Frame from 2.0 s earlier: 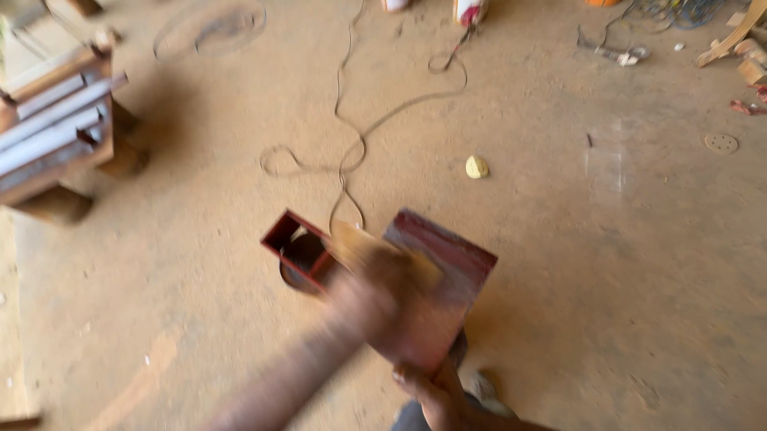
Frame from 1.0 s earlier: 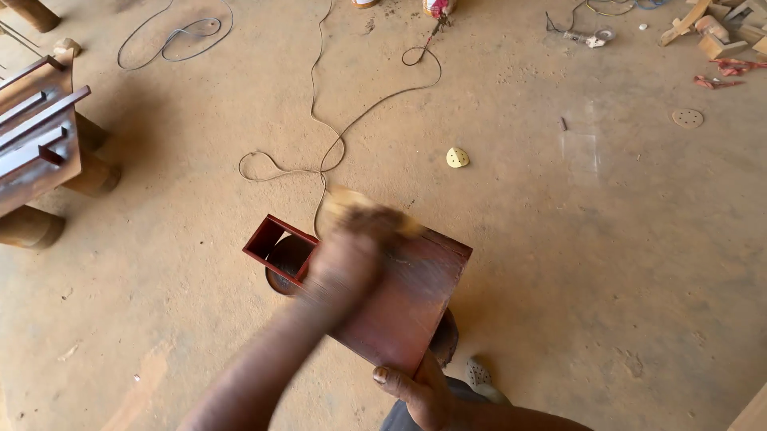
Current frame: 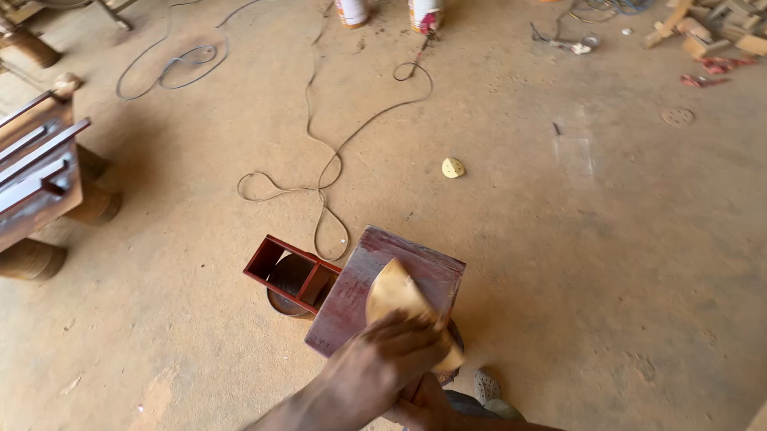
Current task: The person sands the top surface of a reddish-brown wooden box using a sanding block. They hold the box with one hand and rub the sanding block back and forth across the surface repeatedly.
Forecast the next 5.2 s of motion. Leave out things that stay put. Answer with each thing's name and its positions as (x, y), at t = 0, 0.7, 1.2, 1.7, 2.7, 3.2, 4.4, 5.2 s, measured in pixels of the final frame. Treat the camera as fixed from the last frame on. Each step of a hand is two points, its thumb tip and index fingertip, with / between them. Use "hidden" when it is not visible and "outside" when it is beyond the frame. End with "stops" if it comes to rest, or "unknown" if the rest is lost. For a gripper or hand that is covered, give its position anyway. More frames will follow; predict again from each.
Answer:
folded tan sandpaper disc: (407, 309) (382, 340) (301, 319) (347, 310) (348, 242) (288, 344) (450, 259) (412, 255)
left hand: (420, 361)/(445, 342) (379, 395)/(399, 371) (319, 358)/(344, 324) (355, 351)/(380, 331) (364, 269)/(382, 249) (283, 354)/(285, 340) (352, 266)/(344, 254) (351, 265)/(343, 251)
right hand: (380, 401)/(375, 347) (379, 399)/(374, 360) (383, 381)/(383, 376) (383, 381)/(380, 363) (379, 377)/(382, 357) (390, 381)/(397, 378) (416, 245)/(427, 233) (371, 242)/(388, 229)

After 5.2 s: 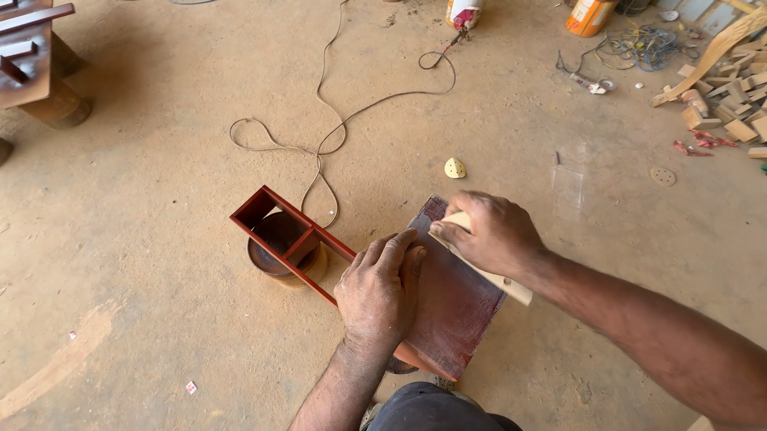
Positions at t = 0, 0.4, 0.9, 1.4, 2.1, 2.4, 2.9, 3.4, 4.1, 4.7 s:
folded tan sandpaper disc: (482, 256) (474, 253) (496, 265) (503, 273) (468, 250) (507, 279) (504, 276) (480, 263) (481, 272) (551, 306)
left hand: (420, 252)/(410, 233) (419, 250)/(407, 227) (421, 249)/(409, 231) (415, 249)/(403, 230) (408, 247)/(397, 229) (410, 247)/(397, 228) (406, 244)/(398, 228) (408, 246)/(398, 230) (406, 250)/(380, 221) (542, 414)/(538, 331)
right hand: (436, 230)/(457, 220) (426, 234)/(445, 224) (442, 237)/(465, 233) (450, 248)/(472, 245) (418, 228)/(440, 224) (449, 248)/(468, 243) (445, 248)/(465, 239) (429, 239)/(450, 232) (429, 245)/(446, 237) (584, 295)/(592, 295)

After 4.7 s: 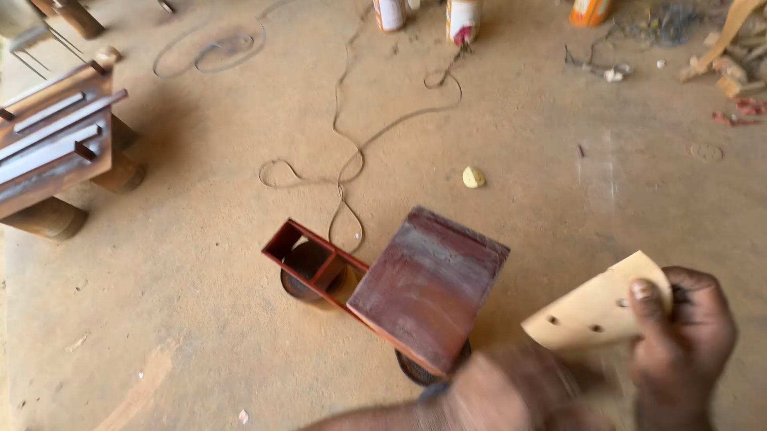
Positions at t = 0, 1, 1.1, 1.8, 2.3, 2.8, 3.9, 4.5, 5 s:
folded tan sandpaper disc: (599, 306) (403, 255) (422, 262) (393, 244) (448, 267) (412, 256) (383, 227) (394, 224) (417, 249)
left hand: outside/(575, 335) (431, 290)/(455, 267) (430, 294)/(460, 277) (419, 289)/(432, 262) (449, 294)/(474, 273) (401, 276)/(421, 250) (415, 275)/(415, 259) (431, 267)/(438, 239) (423, 279)/(426, 250)
right hand: (638, 289)/(648, 287) (397, 375)/(400, 343) (399, 367)/(398, 341) (407, 369)/(411, 338) (408, 375)/(405, 342) (410, 370)/(412, 341) (409, 359)/(422, 329) (410, 361)/(418, 326) (407, 365)/(409, 333)

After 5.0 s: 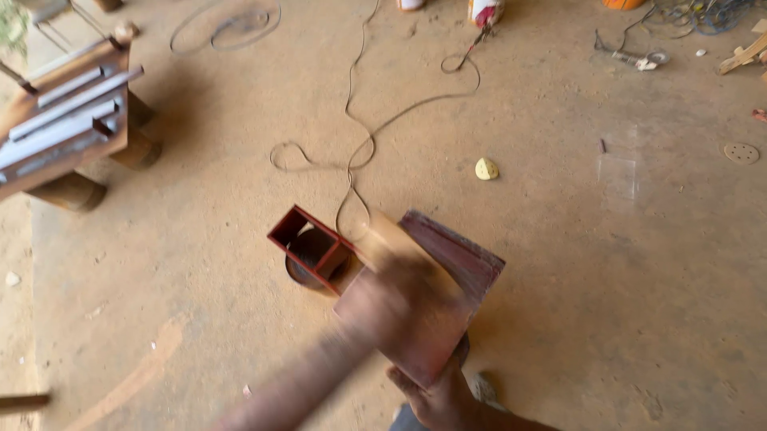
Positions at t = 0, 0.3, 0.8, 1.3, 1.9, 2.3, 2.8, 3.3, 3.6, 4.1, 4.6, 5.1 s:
folded tan sandpaper disc: (405, 255) (383, 242) (430, 267) (420, 258) (444, 274) (375, 226) (422, 252) (442, 275) (444, 274) (444, 270) (304, 272) (334, 279)
left hand: (408, 285)/(414, 256) (412, 288)/(420, 258) (422, 296)/(437, 266) (426, 266)/(413, 252) (444, 288)/(438, 258) (408, 243)/(383, 226) (422, 277)/(393, 256) (426, 245)/(401, 223) (442, 258)/(427, 225) (430, 271)/(429, 245) (306, 278)/(296, 257) (319, 285)/(336, 256)
right hand: (385, 372)/(390, 340) (386, 365)/(406, 323) (383, 373)/(392, 331) (388, 358)/(399, 325) (393, 359)/(396, 336) (391, 359)/(392, 343) (385, 353)/(387, 340) (389, 352)/(387, 339) (385, 346)/(386, 336) (388, 355)/(386, 342) (500, 314)/(494, 287) outside/(321, 400)

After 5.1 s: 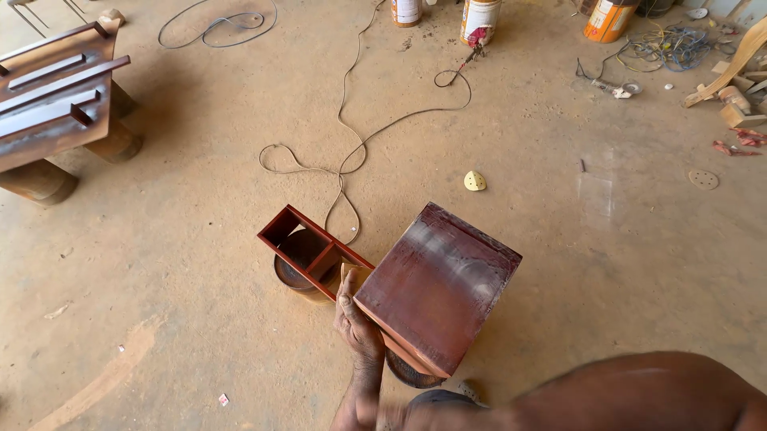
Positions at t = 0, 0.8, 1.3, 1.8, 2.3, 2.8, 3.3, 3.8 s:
folded tan sandpaper disc: (349, 278) (351, 296) (353, 294) (343, 304) (333, 313) (326, 320) (449, 381) (547, 340)
left hand: (335, 282)/(349, 255) (342, 275)/(372, 276) (344, 282)/(371, 287) (341, 288)/(367, 294) (345, 282)/(370, 281) (325, 306)/(322, 302) (457, 369)/(453, 345) (547, 344)/(523, 318)
right hand: outside/(341, 403) outside/(294, 393) (462, 204)/(476, 201) (410, 408)/(392, 336) (348, 366)/(335, 316) (458, 426)/(446, 404) (470, 387)/(466, 348) (529, 334)/(511, 306)

